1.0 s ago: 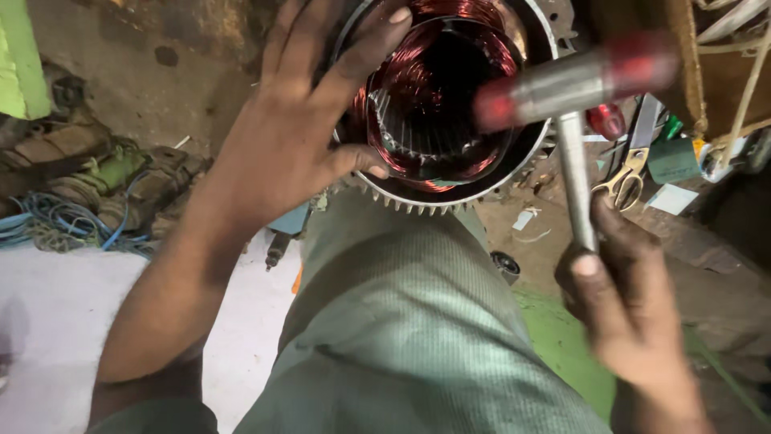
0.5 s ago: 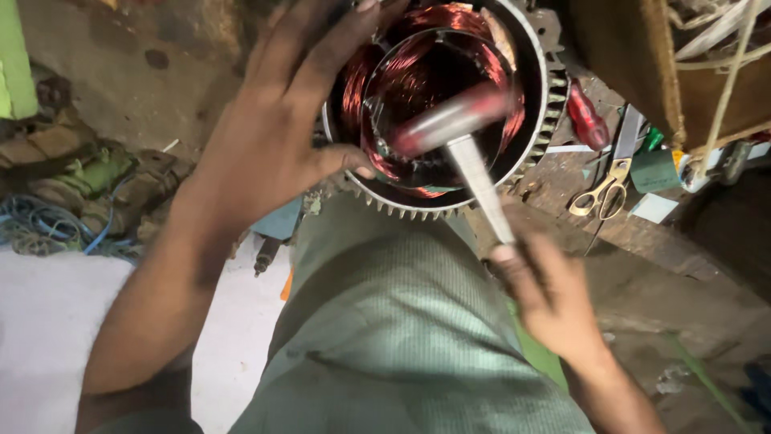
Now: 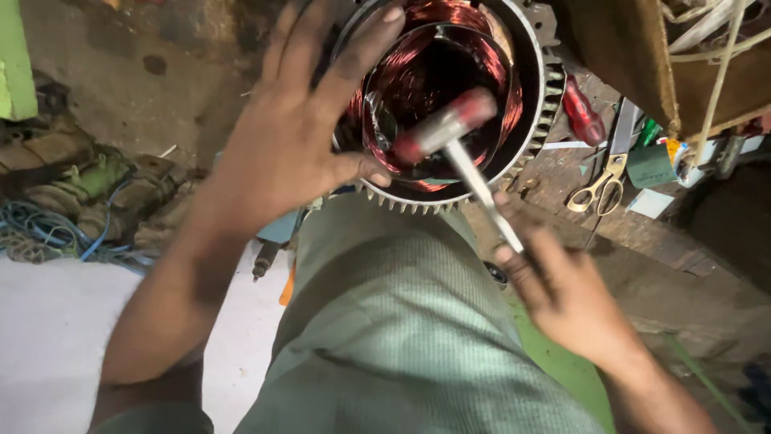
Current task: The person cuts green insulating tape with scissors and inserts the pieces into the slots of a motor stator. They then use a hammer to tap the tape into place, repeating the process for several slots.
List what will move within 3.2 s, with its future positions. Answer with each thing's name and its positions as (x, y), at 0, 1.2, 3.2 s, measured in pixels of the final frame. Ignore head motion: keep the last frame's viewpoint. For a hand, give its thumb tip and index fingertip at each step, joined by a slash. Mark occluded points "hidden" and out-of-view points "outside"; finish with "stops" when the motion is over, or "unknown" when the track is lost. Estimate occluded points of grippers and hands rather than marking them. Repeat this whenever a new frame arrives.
metal hammer with red tips: (464, 163) (525, 151) (547, 266)
motor stator with copper windings: (438, 96) (417, 103) (342, 158)
left hand: (385, 176)/(391, 17) (334, 59)/outside (324, 147)/outside
right hand: (543, 245)/(555, 186) (466, 199)/(497, 192) (467, 334)/(518, 299)

